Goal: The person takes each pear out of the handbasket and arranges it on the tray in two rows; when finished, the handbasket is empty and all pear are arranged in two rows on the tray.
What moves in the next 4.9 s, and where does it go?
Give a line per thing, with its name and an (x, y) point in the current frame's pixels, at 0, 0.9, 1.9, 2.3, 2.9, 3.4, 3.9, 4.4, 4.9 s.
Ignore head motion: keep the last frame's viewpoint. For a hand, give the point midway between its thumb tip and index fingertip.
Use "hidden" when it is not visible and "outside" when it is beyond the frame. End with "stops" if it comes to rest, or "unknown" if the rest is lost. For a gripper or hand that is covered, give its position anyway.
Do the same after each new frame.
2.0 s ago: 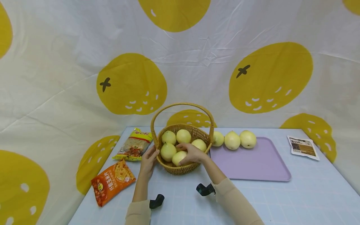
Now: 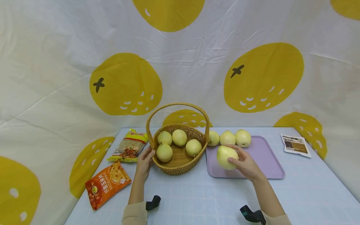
pale yellow pear: (227, 157) (267, 144) (261, 139) stops
right hand: (227, 154) (270, 139) (266, 134) (264, 134) (264, 137) (264, 139) (265, 145) (236, 145) (202, 148)

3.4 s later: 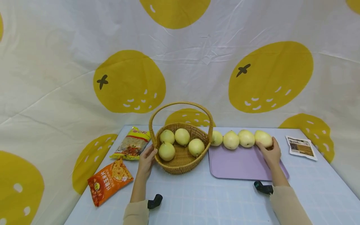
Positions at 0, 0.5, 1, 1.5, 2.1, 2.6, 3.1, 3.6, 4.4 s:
right hand: (269, 140) (270, 147) (240, 146) (205, 148) (179, 150) (167, 148) (164, 147) (165, 149) (167, 144)

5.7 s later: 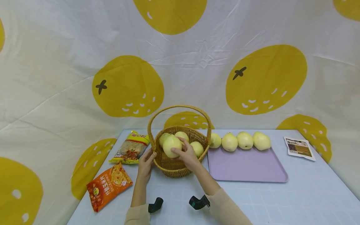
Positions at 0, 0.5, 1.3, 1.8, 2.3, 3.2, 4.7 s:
pale yellow pear: (172, 146) (196, 155) (222, 154) (217, 157) (216, 157) (216, 160) (217, 160)
right hand: (173, 143) (198, 153) (225, 151) (220, 155) (217, 157) (217, 161) (188, 139)

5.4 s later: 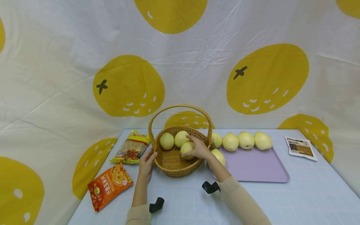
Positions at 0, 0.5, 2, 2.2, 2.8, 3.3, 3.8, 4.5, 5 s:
pale yellow pear: (188, 151) (187, 152) (207, 153) (222, 154) (235, 161) (235, 159) (235, 160) (235, 164) (235, 164)
right hand: (184, 146) (183, 149) (208, 151) (223, 150) (239, 158) (236, 155) (236, 160) (237, 152) (222, 151)

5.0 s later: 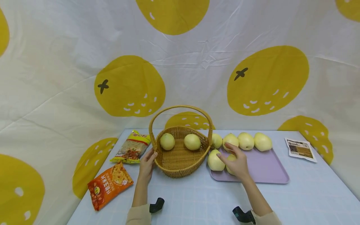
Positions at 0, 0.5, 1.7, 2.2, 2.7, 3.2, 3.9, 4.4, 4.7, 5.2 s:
pale yellow pear: (192, 142) (192, 142) (183, 142) (182, 137) (189, 140) (198, 146) (238, 148) (254, 156) (253, 160) (252, 160)
right hand: (222, 152) (191, 142) (183, 141) (183, 135) (191, 139) (201, 146) (243, 148) (259, 156) (257, 160) (258, 160)

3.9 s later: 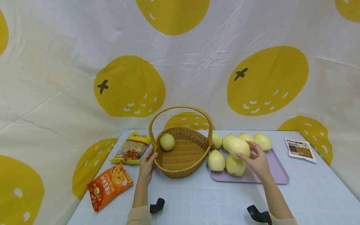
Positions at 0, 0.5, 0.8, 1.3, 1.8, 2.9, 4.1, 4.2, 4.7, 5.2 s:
pale yellow pear: (238, 149) (254, 156) (253, 160) stops
pale yellow pear: (167, 142) (167, 142) (167, 142) (167, 142) (167, 142) (167, 142) (169, 146) (172, 146) (198, 149) (246, 150)
right hand: (243, 148) (259, 156) (257, 160) (258, 160) (232, 151) (170, 135) (169, 142) (172, 141) (199, 144) (250, 146)

